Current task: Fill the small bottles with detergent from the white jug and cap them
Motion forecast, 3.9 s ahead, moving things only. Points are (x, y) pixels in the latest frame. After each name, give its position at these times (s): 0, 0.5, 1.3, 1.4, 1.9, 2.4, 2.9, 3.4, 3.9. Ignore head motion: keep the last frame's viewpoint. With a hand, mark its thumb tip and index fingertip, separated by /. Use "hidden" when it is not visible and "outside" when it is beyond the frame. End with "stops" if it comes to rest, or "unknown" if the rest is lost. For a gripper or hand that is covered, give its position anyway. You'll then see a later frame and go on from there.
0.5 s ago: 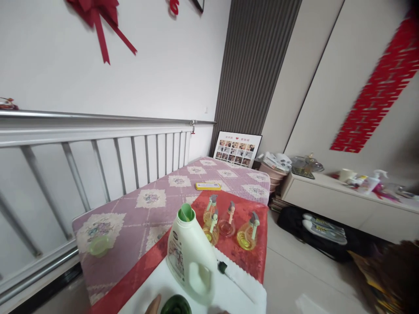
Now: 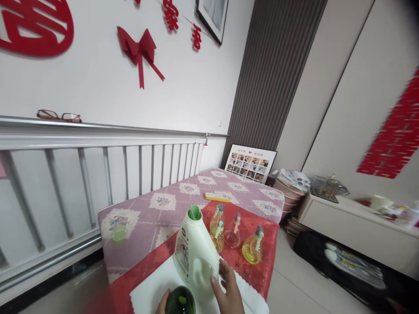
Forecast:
white detergent jug: (196, 256) (211, 243) (248, 288) (248, 292) (246, 294) (250, 294) (250, 291) stops
right hand: (213, 274)/(215, 264) (221, 244)/(223, 245) (237, 268)/(245, 275) (235, 273)/(244, 278) (230, 281)/(242, 284) (229, 277)/(242, 280) (230, 277)/(241, 277) stops

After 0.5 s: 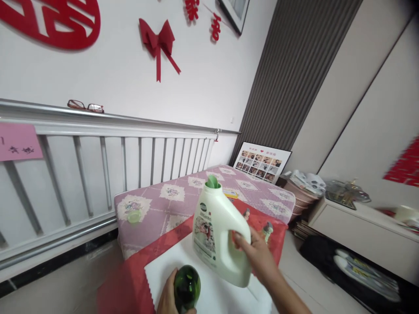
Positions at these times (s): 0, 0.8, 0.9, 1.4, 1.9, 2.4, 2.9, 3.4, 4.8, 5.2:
white detergent jug: (221, 234) (256, 276) (255, 280) (254, 282) (257, 282) (258, 279) (259, 278) (261, 278) stops
right hand: (233, 234)/(234, 235) (249, 255)/(256, 264) (247, 260)/(254, 266) (242, 266)/(251, 271) (241, 263)/(252, 267) (242, 263)/(251, 265) (242, 264)/(250, 265) stops

